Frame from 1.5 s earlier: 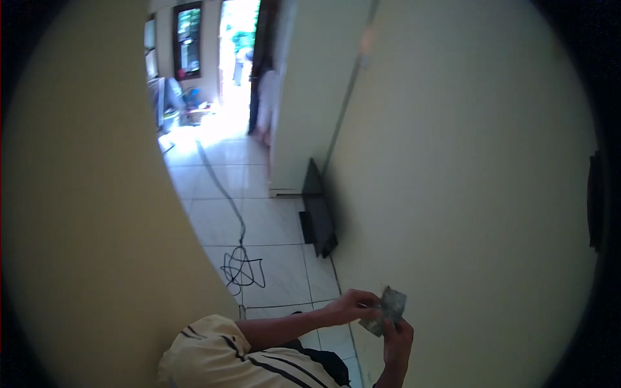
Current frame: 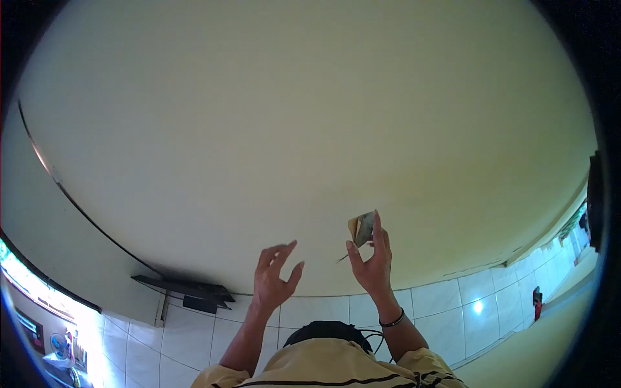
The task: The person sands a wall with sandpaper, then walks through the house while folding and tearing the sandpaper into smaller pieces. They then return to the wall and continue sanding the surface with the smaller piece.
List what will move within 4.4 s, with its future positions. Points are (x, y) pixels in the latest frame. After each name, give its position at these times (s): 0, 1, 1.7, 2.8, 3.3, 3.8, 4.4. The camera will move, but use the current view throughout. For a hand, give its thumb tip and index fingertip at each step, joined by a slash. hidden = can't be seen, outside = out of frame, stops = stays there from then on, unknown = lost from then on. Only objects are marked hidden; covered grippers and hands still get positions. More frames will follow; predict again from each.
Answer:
folded gray and tan sandpaper: (361, 230) (388, 240) (383, 233) (390, 237) (388, 236) (363, 241) (351, 224)
left hand: (299, 264)/(294, 243) (338, 212)/(338, 183) (348, 216)/(354, 191) (351, 217)/(357, 189) (358, 221)/(362, 189) (322, 221)/(308, 193) (317, 205)/(298, 178)
right hand: (351, 244)/(378, 213) (373, 251)/(406, 229) (370, 245)/(402, 220) (376, 249)/(410, 224) (373, 249)/(403, 226) (353, 250)/(375, 225) (339, 237)/(358, 203)

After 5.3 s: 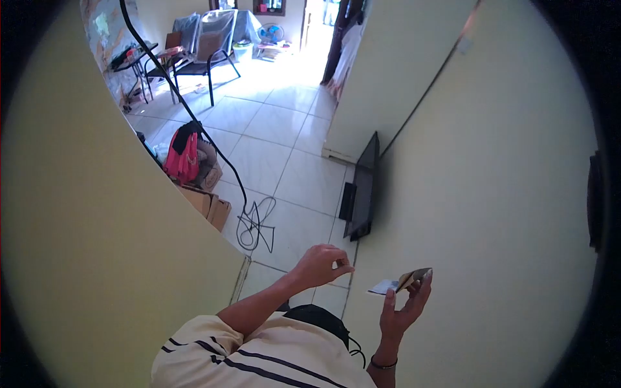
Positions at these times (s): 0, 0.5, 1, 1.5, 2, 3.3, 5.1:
folded gray and tan sandpaper: (408, 280) (365, 212) (352, 149) (364, 127) (318, 86) (235, 41) hidden
left hand: (352, 270)/(343, 266) (315, 210)/(317, 198) (324, 165)/(322, 153) (360, 138)/(357, 138) (316, 90)/(313, 95) (233, 43)/(230, 44) unknown
right hand: (392, 290)/(430, 272) (351, 226)/(383, 198) (347, 165)/(358, 135) (362, 138)/(371, 126) (320, 95)/(323, 85) (236, 12)/(226, 9) unknown

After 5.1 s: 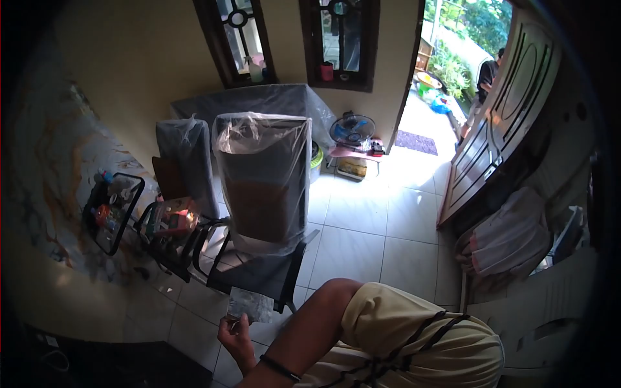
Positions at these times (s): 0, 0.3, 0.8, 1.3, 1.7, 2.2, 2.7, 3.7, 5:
folded gray and tan sandpaper: hidden (215, 279) (242, 268) (221, 267) (286, 298) outside outside hidden hidden

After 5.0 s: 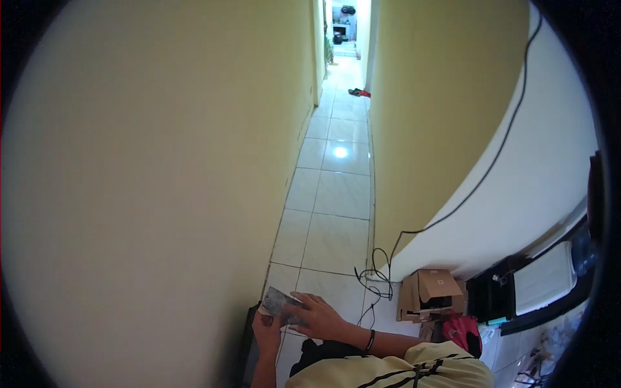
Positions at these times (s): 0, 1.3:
folded gray and tan sandpaper: (278, 305) outside
left hand: (278, 313)/(272, 306) outside
right hand: (295, 328)/(284, 306) outside

